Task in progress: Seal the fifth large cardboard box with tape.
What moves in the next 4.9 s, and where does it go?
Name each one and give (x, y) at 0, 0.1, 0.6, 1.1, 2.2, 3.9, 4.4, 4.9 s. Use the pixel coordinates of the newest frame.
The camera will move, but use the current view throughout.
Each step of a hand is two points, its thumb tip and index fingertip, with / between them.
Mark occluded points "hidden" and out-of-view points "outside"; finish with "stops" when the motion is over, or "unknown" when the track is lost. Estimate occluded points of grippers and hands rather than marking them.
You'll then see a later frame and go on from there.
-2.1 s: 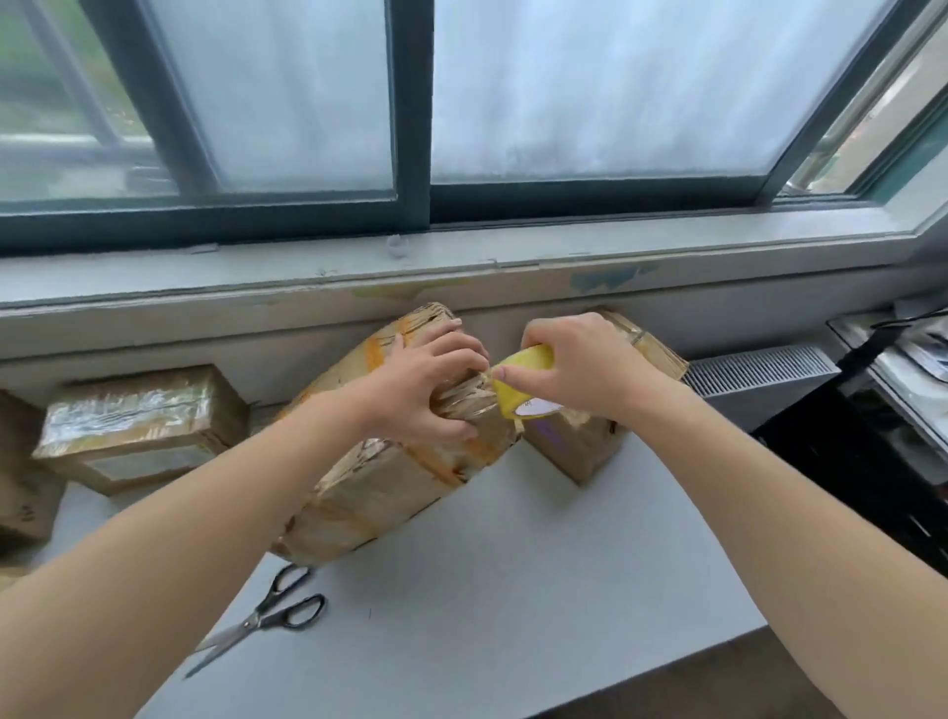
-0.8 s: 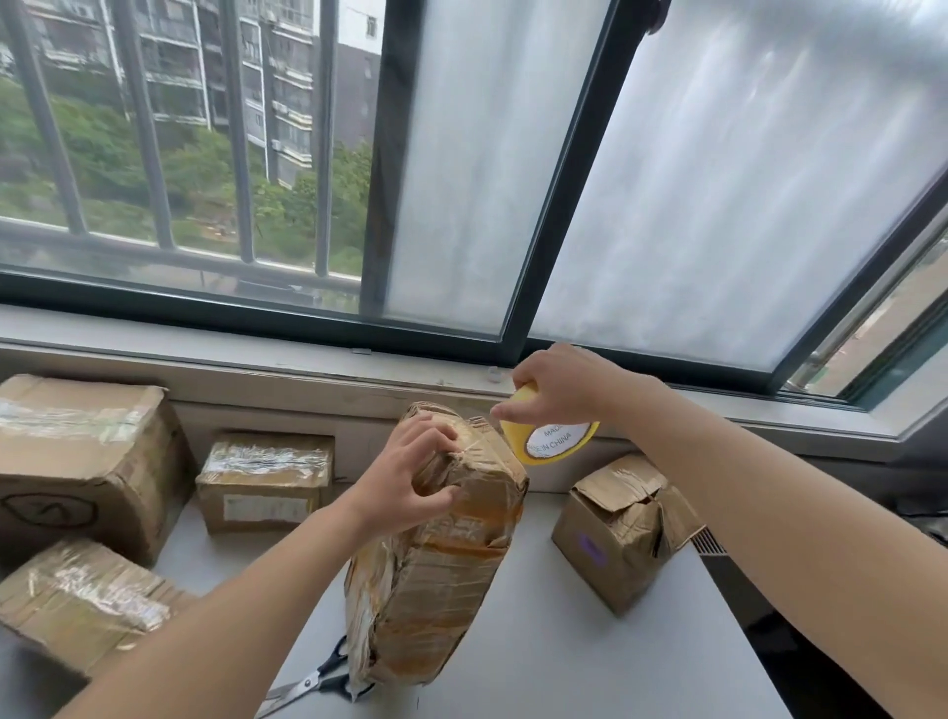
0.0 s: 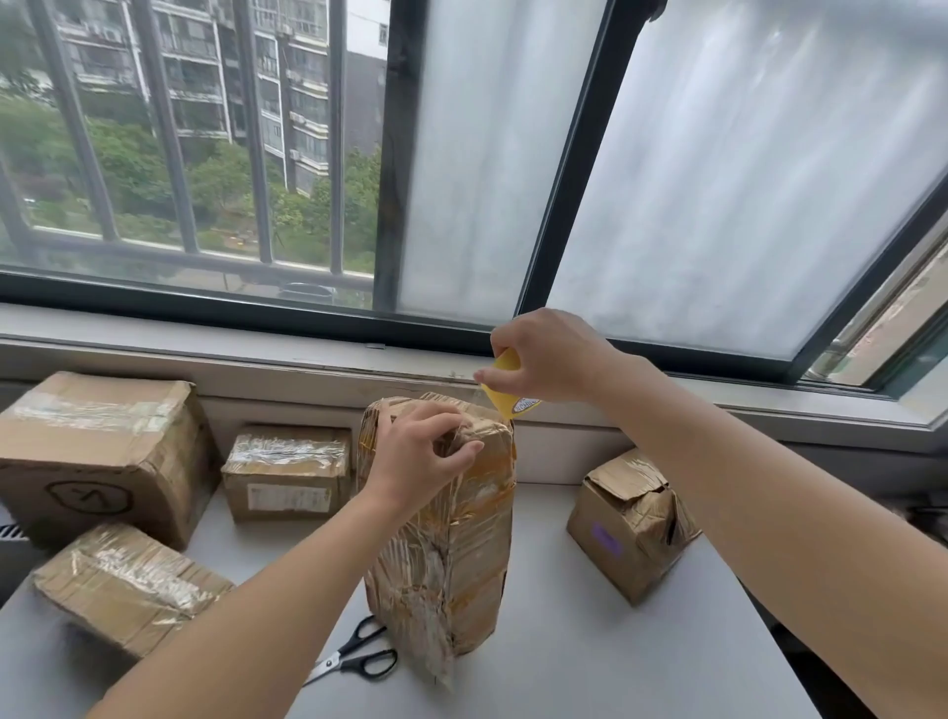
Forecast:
cardboard box with orange tape stripes: (441, 541) (439, 542) (450, 551) (449, 559) (484, 649) (495, 641) stops
yellow roll of packing tape: (511, 390) (514, 387) (528, 393) (560, 409) (531, 473) hidden hidden hidden
left hand: (482, 442)/(471, 428) (482, 437)/(469, 423) (500, 454)/(486, 447) (506, 453)/(508, 456) (517, 518)/(508, 534) unknown
right hand: (473, 371)/(511, 365) (478, 369)/(517, 364) (494, 377)/(529, 373) (525, 389)/(557, 390) (509, 475)/(523, 466) (392, 486)/(402, 493) unknown

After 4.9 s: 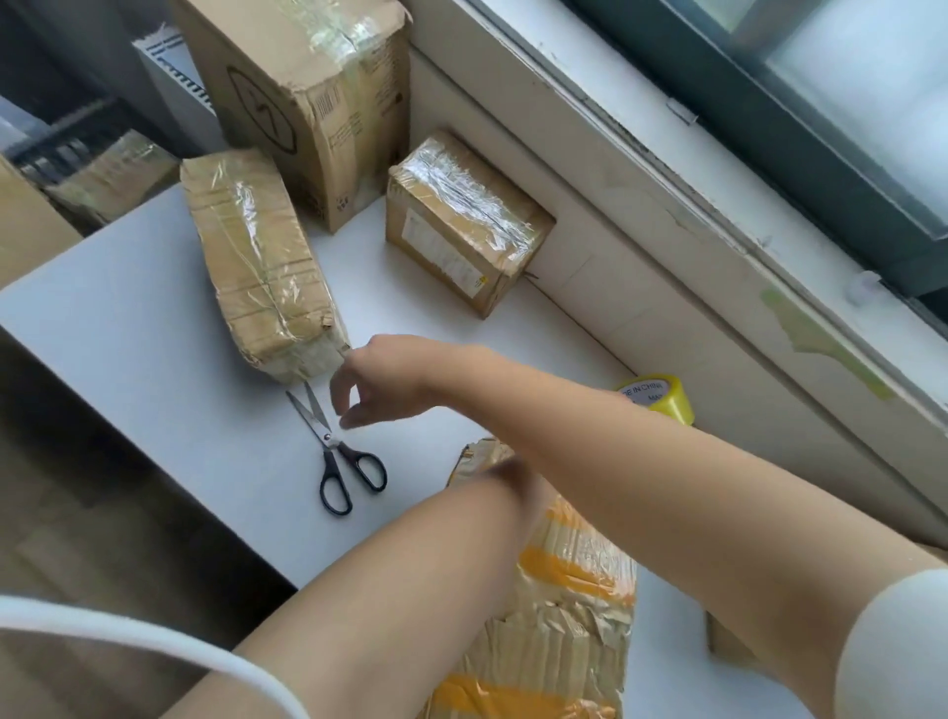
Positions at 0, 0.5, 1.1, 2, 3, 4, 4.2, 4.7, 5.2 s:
cardboard box with orange tape stripes: (551, 615) (551, 615) (551, 615) (551, 615) (551, 615) (551, 615) (551, 615) (506, 607) (450, 615)
yellow roll of packing tape: hidden (612, 404) (610, 371) (589, 341) (592, 351) (605, 382) (608, 381) (635, 395) (647, 472)
black-handled scissors: (335, 448) (335, 448) (335, 448) (333, 475) (407, 475) (706, 331) (687, 320) (736, 378) (760, 490)
right hand: (339, 423)/(342, 414) (596, 310)/(619, 334) (612, 341)/(640, 332) (573, 299)/(595, 289) (587, 310)/(601, 293) (606, 307)/(596, 352) (620, 313)/(610, 356) (662, 346)/(638, 388) (679, 424)/(661, 460)

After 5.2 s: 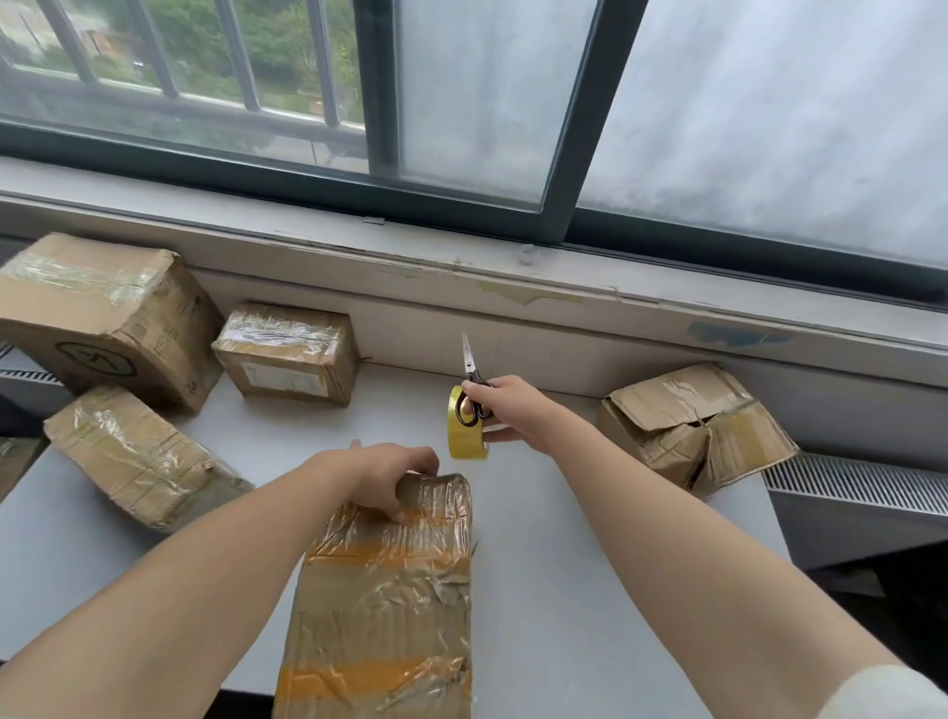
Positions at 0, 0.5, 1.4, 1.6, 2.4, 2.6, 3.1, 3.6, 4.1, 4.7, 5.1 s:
cardboard box with orange tape stripes: (385, 600) (406, 593) (423, 565) stops
yellow roll of packing tape: (465, 424) (483, 420) (506, 394) (507, 400) (510, 402) (508, 401) (516, 401) (513, 400) stops
black-handled scissors: (472, 383) (489, 377) (513, 353) (512, 361) (570, 461) (573, 476) (577, 503) (549, 471) (540, 458) stops
left hand: (402, 523)/(432, 472) (491, 518)/(449, 472) (515, 420)/(508, 402) (516, 414)/(519, 405) (515, 413)/(516, 404) (513, 409)/(514, 400) (523, 408)/(522, 399) (518, 404)/(519, 395) (520, 403)/(519, 396) (517, 398)/(517, 394) (512, 395)/(514, 390)
right hand: (464, 384)/(467, 411) (481, 377)/(486, 405) (501, 364)/(509, 393) (503, 374)/(513, 402) (575, 454)/(573, 496) (595, 493)/(574, 516) (569, 511)/(590, 535) (541, 478)/(564, 500) (535, 468)/(560, 484) (539, 470)/(563, 487) (545, 478)/(571, 481)

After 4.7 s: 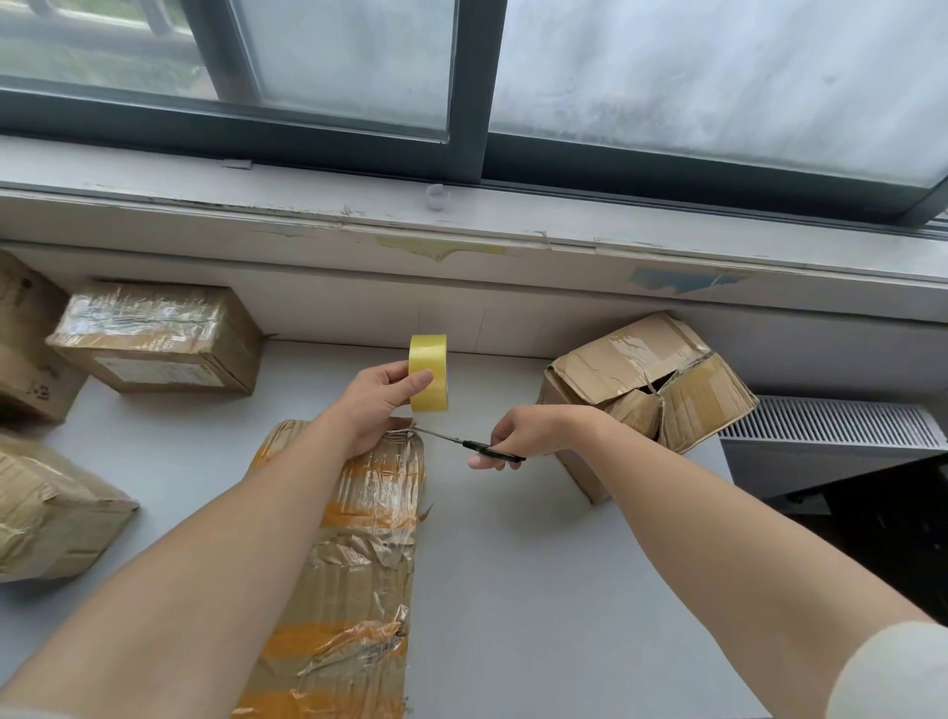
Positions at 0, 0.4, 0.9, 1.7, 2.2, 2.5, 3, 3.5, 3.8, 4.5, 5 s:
cardboard box with orange tape stripes: (341, 572) (341, 572) (341, 572) (328, 594) (333, 594) (329, 583) (308, 574) (300, 580) (301, 483) (308, 448) (300, 456)
yellow roll of packing tape: (428, 372) (429, 369) (411, 357) (381, 353) (377, 362) (383, 357) (352, 342) (327, 340) (319, 326) (241, 343) (139, 404)
black-handled scissors: (470, 445) (472, 441) (470, 451) (485, 484) stops
left hand: (432, 376)/(438, 368) (428, 372)/(435, 364) (412, 362)/(419, 355) (385, 357)/(391, 351) (384, 367)/(389, 361) (387, 363)/(393, 356) (353, 350)/(363, 343) (331, 347)/(340, 340) (323, 335)/(334, 326) (243, 348)/(258, 340) (137, 410)/(162, 395)
right hand: (464, 457)/(497, 469) (473, 464)/(505, 462) (459, 468)/(502, 479) (396, 442)/(402, 442) (382, 441)/(398, 433) (381, 438)/(398, 435) (340, 469)/(377, 410) (320, 528)/(345, 401) (336, 453)/(428, 389) (298, 510)/(303, 431) (240, 520)/(227, 467)

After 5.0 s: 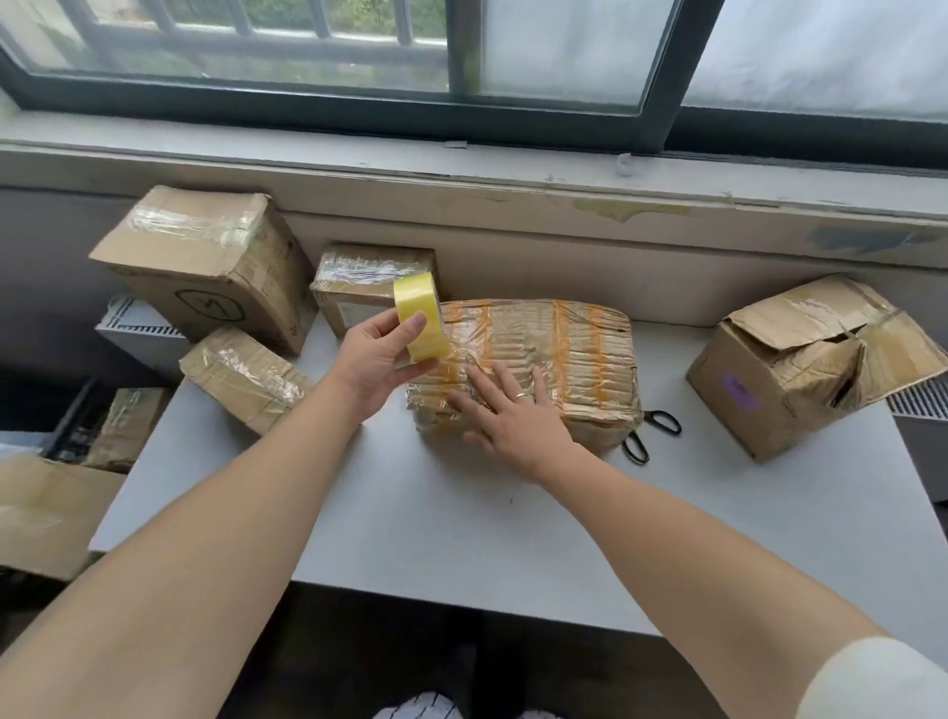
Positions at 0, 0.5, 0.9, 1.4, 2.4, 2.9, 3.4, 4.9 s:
yellow roll of packing tape: (421, 316) (388, 332) (437, 339) (467, 327) (478, 341) (512, 396) (466, 382) (421, 426)
left hand: (424, 318)/(431, 313) (391, 337)/(401, 330) (425, 333)/(450, 335) (410, 349)/(434, 316) (427, 358)/(430, 352) (437, 310)/(437, 309) (458, 273)/(456, 279) (457, 293)/(455, 294)
right hand: (465, 425)/(453, 383) (468, 407)/(447, 378) (453, 349)/(434, 269) (476, 305)/(473, 273) (494, 338)/(496, 299) (488, 396)/(505, 333) (444, 364)/(469, 305) (410, 409)/(440, 367)

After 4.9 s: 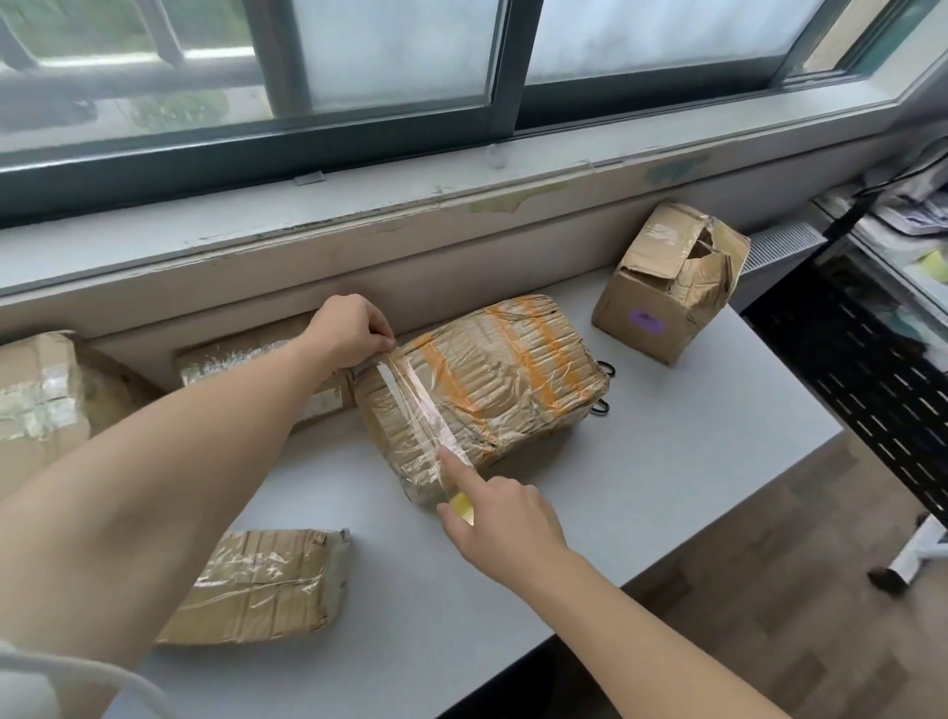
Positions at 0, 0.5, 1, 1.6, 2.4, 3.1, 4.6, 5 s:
cardboard box with orange tape stripes: (481, 393) (481, 393) (481, 393) (481, 390) (490, 381) (471, 377) (499, 357) (489, 339)
yellow roll of packing tape: (464, 508) (467, 496) (461, 506) (455, 511) (489, 485) (461, 406) (425, 374) (515, 431)
left hand: (391, 345)/(390, 348) (384, 330)/(387, 333) (373, 347)/(381, 350) (370, 354)/(360, 345) (408, 364)/(384, 371) (404, 409)/(424, 350) (472, 441)/(402, 362) (466, 428)/(383, 352)
right hand: (442, 499)/(441, 437) (448, 499)/(447, 443) (440, 502)/(441, 442) (429, 510)/(440, 444) (465, 494)/(481, 410) (399, 398)/(411, 323) (377, 338)/(387, 314) (447, 394)/(455, 353)

